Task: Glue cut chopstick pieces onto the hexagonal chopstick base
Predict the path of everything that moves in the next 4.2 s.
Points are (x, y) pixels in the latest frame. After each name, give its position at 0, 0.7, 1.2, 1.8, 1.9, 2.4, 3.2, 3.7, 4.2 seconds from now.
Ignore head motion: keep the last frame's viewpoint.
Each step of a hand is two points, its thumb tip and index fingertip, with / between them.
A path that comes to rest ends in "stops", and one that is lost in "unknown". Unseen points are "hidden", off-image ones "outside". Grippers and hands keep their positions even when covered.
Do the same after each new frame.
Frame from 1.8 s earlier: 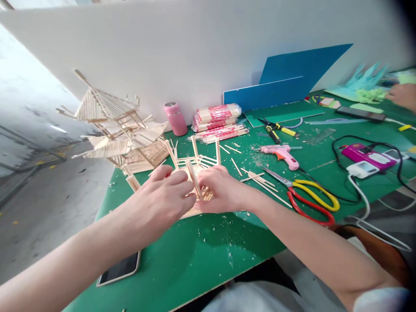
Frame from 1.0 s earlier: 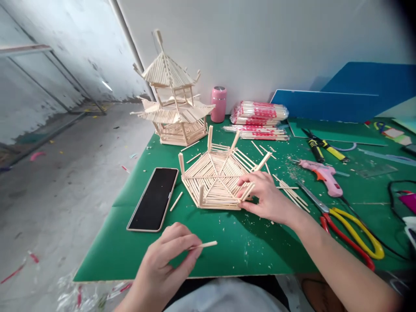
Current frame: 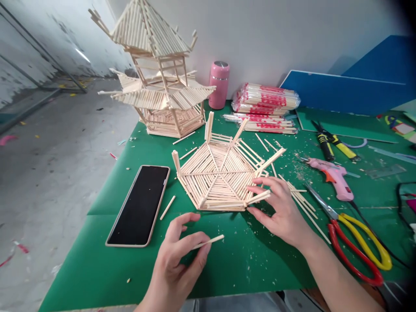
scissors with red and yellow handles: (344, 231) (344, 231) (344, 231) (346, 230) (342, 228) (361, 227) (287, 269) (275, 265) (280, 261)
short cut chopstick piece: (209, 242) (249, 283) (256, 265) (244, 240) (242, 240) (240, 242) (232, 241) (244, 248) (252, 242)
left hand: (190, 246)/(195, 247) (226, 287)/(233, 291) (229, 270)/(237, 270) (231, 244)/(233, 250) (229, 244)/(231, 248) (226, 248)/(229, 249) (213, 253)/(217, 250) (220, 259)/(228, 264) (229, 254)/(238, 262)
right hand: (240, 206)/(236, 190) (240, 287)/(238, 291) (254, 269)/(249, 255) (343, 238)/(344, 229) (339, 236)/(341, 230) (354, 235)/(356, 230) (277, 301)/(274, 251) (258, 291)/(261, 244) (260, 288)/(260, 245)

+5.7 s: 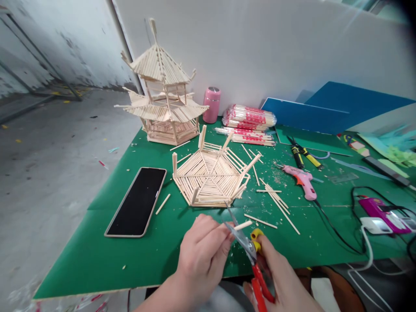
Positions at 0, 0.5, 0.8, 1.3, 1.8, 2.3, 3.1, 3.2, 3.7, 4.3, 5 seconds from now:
scissors with red and yellow handles: (255, 258) (256, 257) (255, 257) (254, 255) (254, 250) (250, 254) (242, 250) (244, 251) (241, 248) (245, 252) (246, 254)
short cut chopstick piece: (237, 228) (240, 225) (241, 224) (240, 223) (234, 215) (235, 220) (230, 218) (231, 219) (230, 218) (234, 219) (233, 216)
left hand: (213, 235)/(220, 248) (216, 232)/(224, 245) (219, 229)/(221, 251) (222, 229)/(222, 252) (218, 222)/(221, 225) (215, 227)/(215, 248) (207, 224)/(211, 240) (209, 226)/(214, 243) (205, 226)/(213, 240) (216, 228)/(219, 246) (214, 226)/(214, 247)
right hand: (239, 283)/(238, 237) (233, 282)/(232, 245) (232, 283)/(231, 239) (230, 278)/(231, 235) (230, 270)/(228, 235) (227, 279)/(223, 238) (222, 275)/(221, 234) (224, 276)/(223, 234) (227, 238)/(220, 242) (226, 274)/(222, 241) (226, 271)/(225, 238)

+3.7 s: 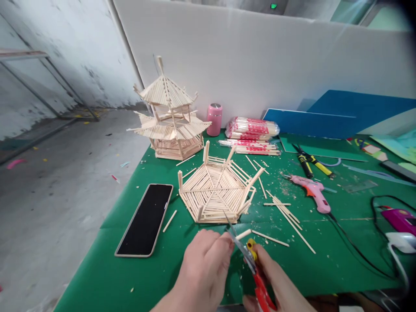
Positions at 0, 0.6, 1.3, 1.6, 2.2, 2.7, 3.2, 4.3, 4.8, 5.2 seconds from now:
scissors with red and yellow handles: (254, 268) (260, 274) (260, 274) (260, 274) (260, 276) (259, 272) (266, 257) (264, 247) stops
short cut chopstick piece: (237, 238) (241, 240) (240, 237) (241, 236) (238, 239) (238, 237) (208, 227) hidden hidden hidden
left hand: (212, 247)/(220, 263) (222, 250)/(227, 270) (221, 247)/(222, 271) (223, 243)/(226, 265) (223, 243)/(225, 262) (222, 247)/(228, 262) (192, 236)/(197, 239) unknown
right hand: (237, 259)/(230, 263) (237, 301)/(231, 262) (236, 298)/(235, 258) (236, 304)/(229, 271) (238, 306)/(233, 257) (234, 301)/(231, 254) (255, 268)/(253, 241) unknown

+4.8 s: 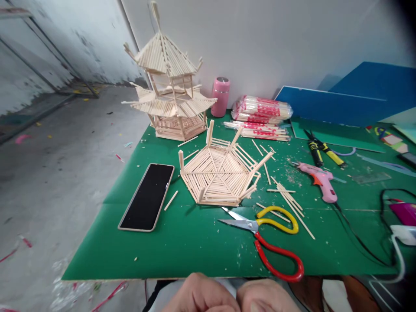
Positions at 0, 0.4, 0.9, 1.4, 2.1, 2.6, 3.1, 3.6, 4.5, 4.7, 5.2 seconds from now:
short cut chopstick piece: hidden hidden (224, 235) (232, 227) (229, 223) (228, 220) (230, 235) (233, 223) (225, 219) (226, 229) (262, 309)
short cut chopstick piece: hidden hidden (238, 228) (235, 226) (233, 223) (231, 221) (233, 232) (238, 216) (231, 219) (231, 232) (264, 289)

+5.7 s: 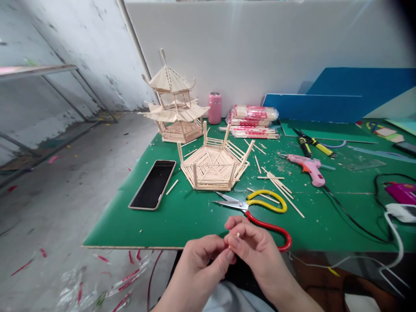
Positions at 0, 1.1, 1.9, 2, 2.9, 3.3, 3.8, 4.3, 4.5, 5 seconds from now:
short cut chopstick piece: (230, 248) (246, 188) (223, 183) (223, 183) (220, 197) (220, 198) (220, 198) (220, 199) (218, 197) (204, 199)
short cut chopstick piece: (237, 236) (250, 181) (227, 178) (227, 179) (227, 193) (227, 192) (227, 192) (227, 193) (222, 195) (207, 197)
left hand: (227, 249)/(225, 269) (236, 190)/(238, 202) (215, 184)/(217, 198) (215, 184)/(216, 201) (212, 198)/(215, 211) (211, 199)/(216, 209) (211, 200)/(216, 210) (214, 201)/(218, 211) (209, 199)/(213, 207) (196, 201)/(197, 205)
right hand: (217, 239)/(218, 248) (236, 183)/(230, 187) (214, 181)/(209, 186) (215, 182)/(209, 185) (213, 196)/(211, 203) (212, 195)/(209, 201) (213, 194)/(210, 199) (214, 196)/(209, 201) (243, 194)/(241, 187) (255, 207)/(250, 202)

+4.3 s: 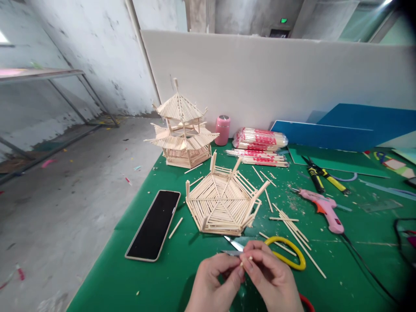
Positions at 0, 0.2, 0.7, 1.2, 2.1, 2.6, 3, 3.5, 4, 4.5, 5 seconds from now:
scissors with red and yellow handles: (276, 254) (276, 254) (275, 271) (296, 277) (269, 289) (262, 285) (262, 286) (264, 283) (263, 285) (265, 286) (267, 291)
short cut chopstick piece: (241, 264) (239, 263) (221, 260) (219, 254) (227, 245) (234, 244) (236, 244) (242, 242) (242, 241) (240, 237) (248, 250)
short cut chopstick piece: (250, 259) (244, 260) (225, 256) (222, 250) hidden hidden hidden hidden hidden hidden hidden
left hand: (235, 269)/(238, 280) (230, 267)/(232, 274) (212, 265)/(212, 266) (211, 258)/(212, 261) (208, 255)/(216, 253) (209, 253)/(216, 252) (211, 253)/(219, 250) (216, 255)/(227, 246) (215, 248)/(225, 245) (221, 244)/(230, 254) (218, 260)/(231, 259)
right hand: (234, 262)/(228, 265) (265, 256)/(262, 242) (274, 261)/(267, 253) (293, 278)/(283, 258) outside/(244, 281) outside/(240, 274) outside/(238, 271) outside/(238, 274) (246, 311)/(241, 274) outside/(236, 287) outside/(237, 285)

